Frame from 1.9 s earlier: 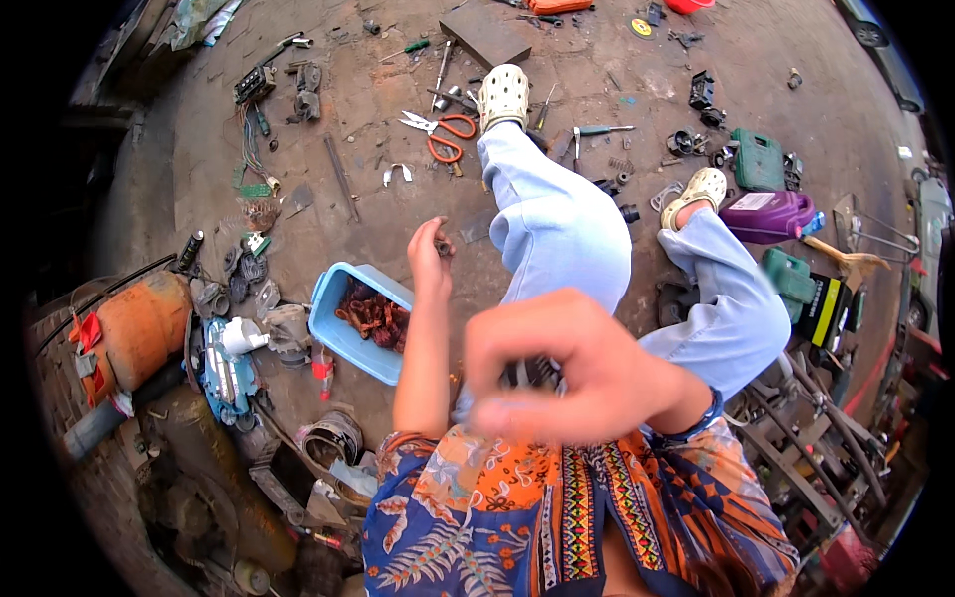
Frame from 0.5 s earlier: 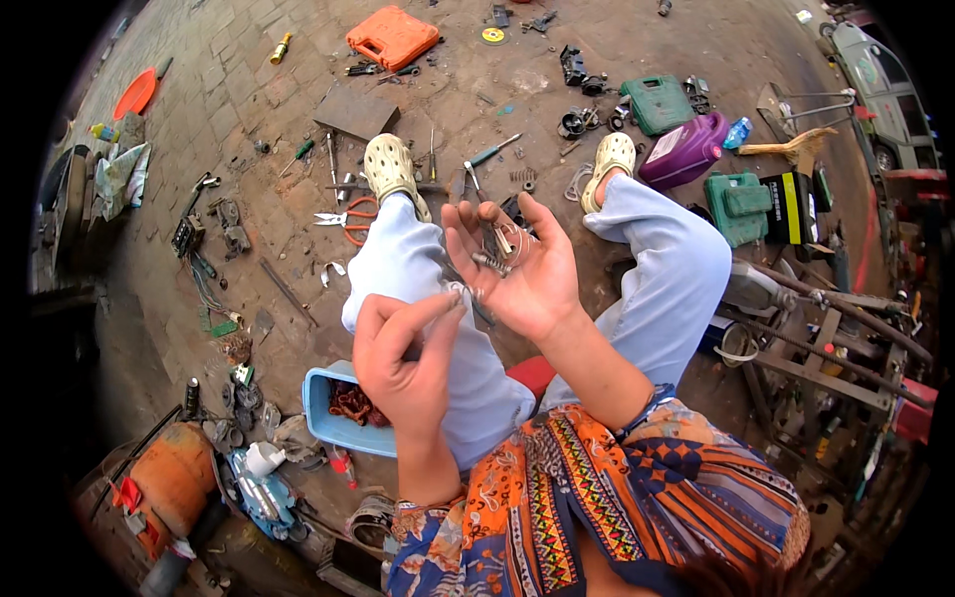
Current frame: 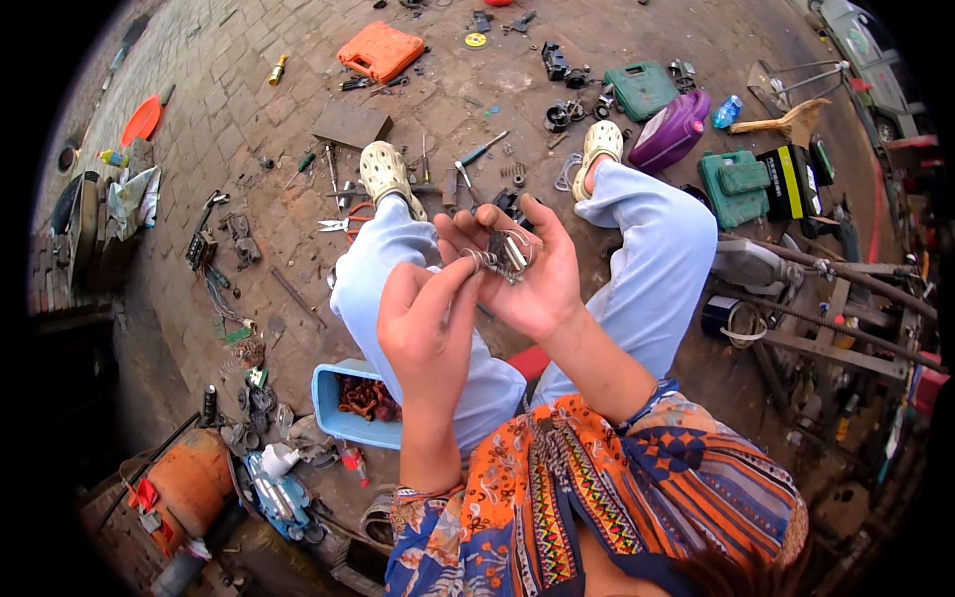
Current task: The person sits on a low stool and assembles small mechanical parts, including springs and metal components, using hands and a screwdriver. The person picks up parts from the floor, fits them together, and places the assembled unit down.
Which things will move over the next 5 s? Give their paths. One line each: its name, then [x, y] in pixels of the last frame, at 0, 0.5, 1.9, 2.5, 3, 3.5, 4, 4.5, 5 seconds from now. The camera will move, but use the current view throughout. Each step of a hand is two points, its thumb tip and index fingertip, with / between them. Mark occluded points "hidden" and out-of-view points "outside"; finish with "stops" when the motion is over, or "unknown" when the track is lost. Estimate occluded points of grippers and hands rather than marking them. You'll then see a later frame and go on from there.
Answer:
bunch of small metal parts and springs: [510, 252] [508, 252] [537, 217] [553, 247] [574, 257] [525, 302] [533, 314] [480, 364] [420, 390]
small silver coil spring: [482, 260] [481, 259] [455, 209] [490, 241] [472, 287] [498, 335] [509, 323] [440, 352] [337, 380]
left hand: [470, 284]/[461, 260] [473, 281]/[464, 258] [443, 217]/[443, 212] [489, 260]/[478, 249] [475, 317]/[463, 307] [497, 357]/[483, 347] [499, 345]/[497, 334] [441, 372]/[407, 355] [345, 392]/[335, 384]
right hand: [531, 195]/[497, 216] [527, 198]/[494, 219] [519, 180]/[516, 179] [509, 256]/[517, 242] [575, 213]/[564, 226] [545, 228]/[498, 243] [560, 239]/[508, 260] [458, 354]/[446, 337] [388, 365]/[376, 355]

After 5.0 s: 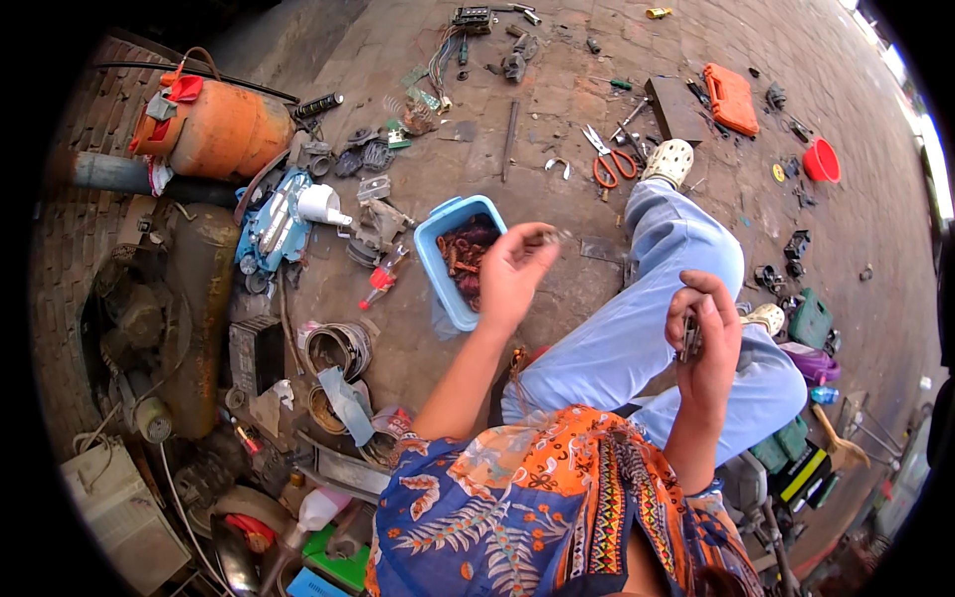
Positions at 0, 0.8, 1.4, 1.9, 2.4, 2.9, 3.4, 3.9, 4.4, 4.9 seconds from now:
bunch of small metal parts and springs: [689, 336] [724, 340] [777, 321] [805, 310] [804, 346] [793, 334] [696, 214] [682, 200] [680, 197] [680, 189]
left hand: [547, 252]/[543, 236] [422, 211]/[419, 204] [554, 242]/[556, 230] [546, 188]/[542, 175] [488, 169]/[489, 161] [489, 164]/[487, 157] [647, 168]/[649, 163] [651, 178]/[650, 170] [568, 174]/[566, 168] [591, 179]/[583, 175]
right hand: [700, 298]/[684, 279] [731, 313]/[716, 308] [724, 326]/[734, 295] [816, 290]/[808, 299] [813, 328]/[805, 336] [801, 319]/[792, 324] [702, 200]/[695, 199] [689, 185]/[681, 185] [696, 193]/[682, 187] [692, 189]/[672, 175]

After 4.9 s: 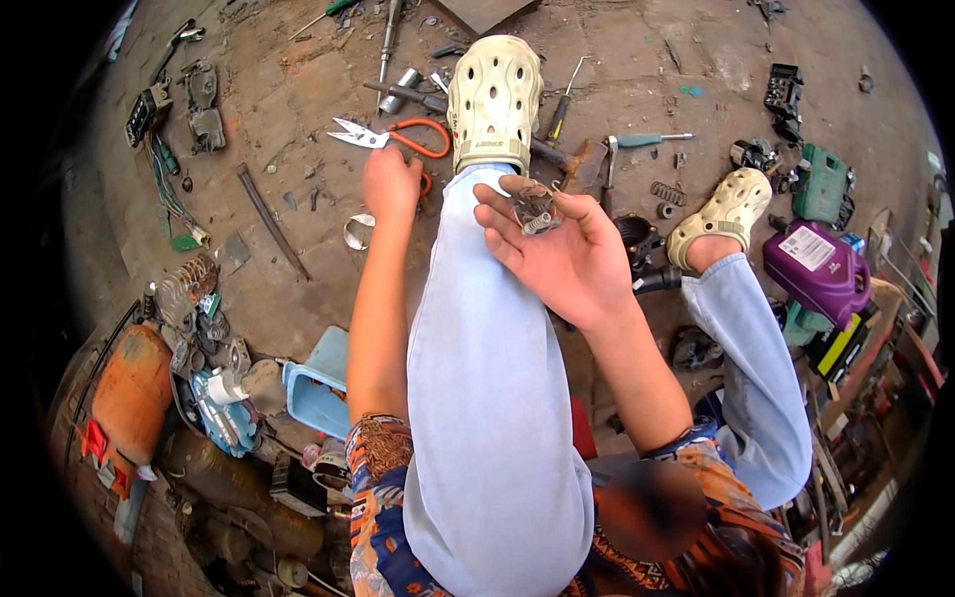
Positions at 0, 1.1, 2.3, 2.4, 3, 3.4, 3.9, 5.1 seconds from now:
bunch of small metal parts and springs: [536, 209] [520, 207] [518, 204] [516, 204] [512, 208] [509, 206] [512, 248] [539, 215]
small brass sleeve: hidden hidden [496, 218] [497, 219] [489, 219] [487, 216] [479, 223] [409, 213]
left hand: [414, 162]/[400, 165] [410, 174]/[400, 170] [481, 230]/[481, 209] [483, 231]/[484, 209] [486, 232]/[480, 208] [480, 226]/[476, 205] [471, 232]/[466, 211] [414, 215]/[408, 211]
right hand: [564, 193]/[506, 178] [548, 188]/[493, 180] [544, 181]/[484, 174] [543, 181]/[482, 173] [541, 180]/[477, 173] [538, 179]/[478, 169] [489, 210]/[482, 219] [535, 173]/[524, 190]

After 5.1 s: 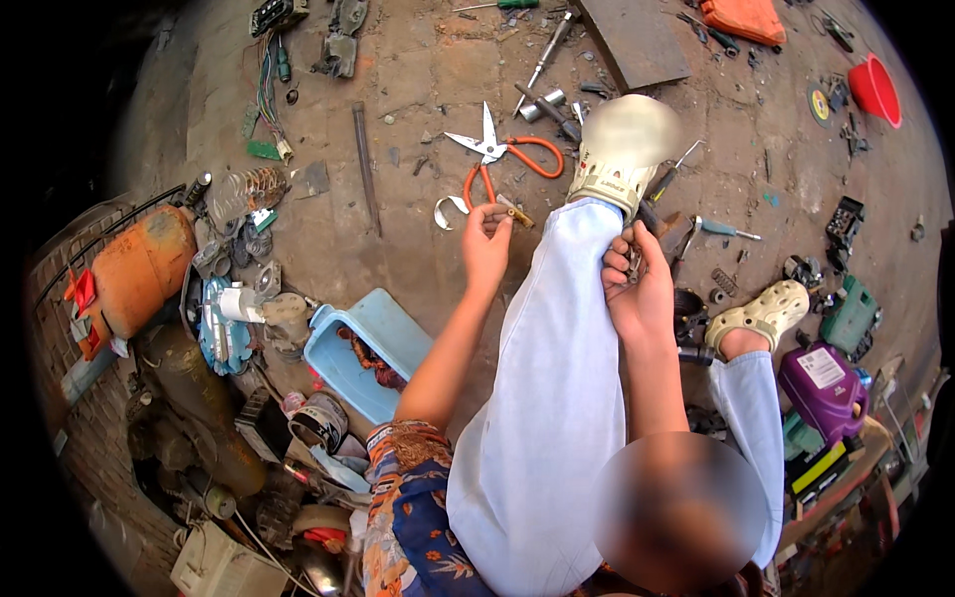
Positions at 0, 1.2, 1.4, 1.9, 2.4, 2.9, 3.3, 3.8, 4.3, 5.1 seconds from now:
bunch of small metal parts and springs: [633, 261] [586, 191] [640, 241] [716, 370] outside [804, 551] hidden hidden hidden [794, 562]
small brass sleeve: [504, 215] hidden hidden hidden [559, 249] stops
curved gray metal piece: hidden hidden hidden hidden hidden hidden hidden hidden [555, 18] [668, 236]
left hand: [508, 218]/[503, 212] [386, 225]/[373, 229] [455, 251]/[447, 253] [409, 328]/[411, 334] [164, 490]/[162, 480] [579, 119]/[578, 99] [559, 67]/[555, 54] [565, 32]/[551, 15] [566, 25]/[555, 12] [679, 239]/[688, 218]
right hand: [642, 225]/[629, 236] [594, 159]/[578, 168] [655, 210]/[642, 215] [743, 359]/[735, 362] outside [834, 527]/[817, 539] [853, 525]/[842, 534] [867, 513]/[853, 524] [867, 512]/[853, 523] [824, 543]/[807, 548]

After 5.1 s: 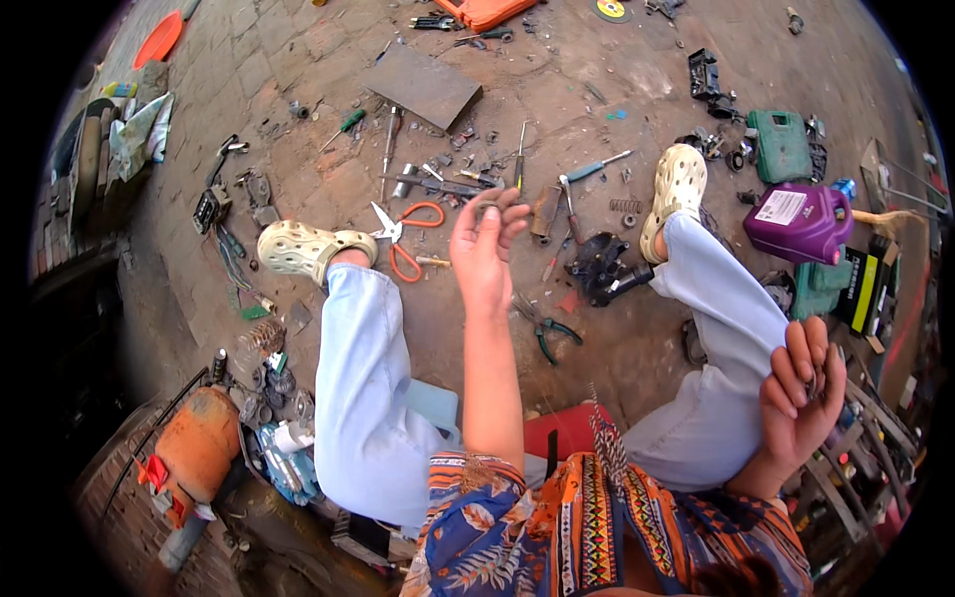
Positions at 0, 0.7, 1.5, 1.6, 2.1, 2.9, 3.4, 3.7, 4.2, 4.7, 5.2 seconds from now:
bunch of small metal parts and springs: [813, 385] [626, 449] [633, 440] [626, 431] [600, 428] [604, 401] [610, 432] [626, 451] [616, 459] [611, 455] [603, 456]
curved gray metal piece: [488, 213] [577, 443] [578, 469] [598, 471] hidden hidden hidden hidden hidden hidden hidden
left hand: [494, 210]/[496, 191] [572, 457]/[591, 400] [589, 482]/[561, 461] [602, 479]/[583, 470] [601, 454]/[602, 446] [419, 466]/[418, 449] unknown
right hand: [835, 343]/[819, 362] [595, 464]/[597, 438] [641, 392]/[580, 432] [644, 382]/[585, 416] [607, 397]/[585, 408] [617, 364]/[605, 387] [609, 394]/[604, 418] [626, 415]/[622, 439] [616, 425]/[609, 447] [607, 423]/[601, 443] [600, 424]/[593, 444]

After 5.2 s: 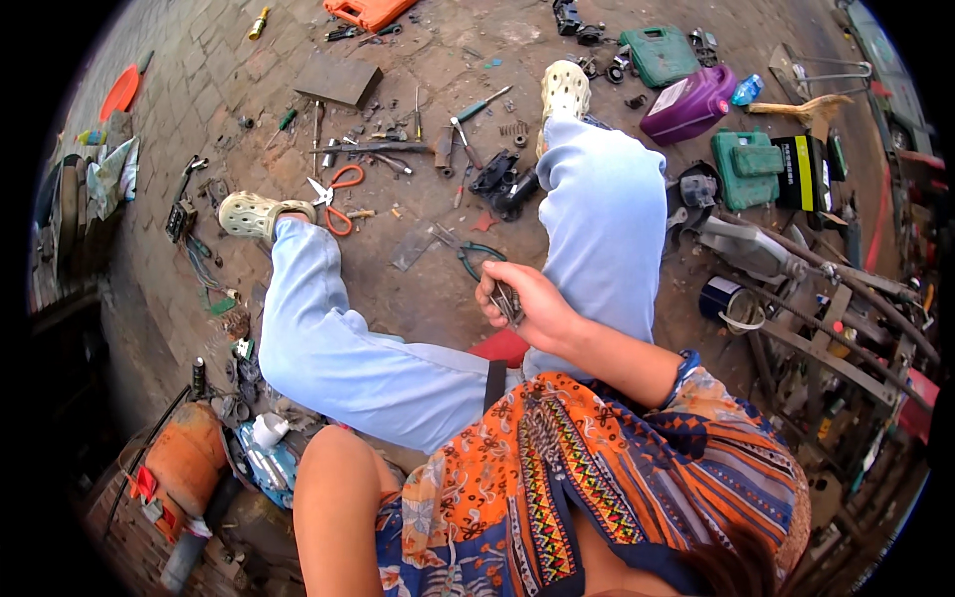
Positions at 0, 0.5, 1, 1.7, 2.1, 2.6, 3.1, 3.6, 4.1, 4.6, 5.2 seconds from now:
bunch of small metal parts and springs: [506, 301] [438, 235] hidden hidden hidden hidden hidden hidden hidden hidden hidden
long brass valve stem: [360, 213] [360, 213] [360, 213] [360, 213] [360, 213] [360, 213] [368, 215] [353, 184] [368, 156] [642, 95] [607, 114]
black and brass sensor plug: [389, 134] [389, 134] [389, 134] [389, 134] [389, 138] [410, 227] [426, 274] [426, 274] [426, 274] hidden hidden
right hand: [490, 264]/[490, 287] [433, 202]/[426, 216] [409, 167]/[419, 158] [400, 147]/[418, 138] [401, 151]/[418, 140] [404, 223]/[417, 213] [391, 224]/[396, 216] [381, 204]/[384, 207] [371, 175]/[363, 194] [614, 124]/[592, 131] [602, 120]/[593, 127]

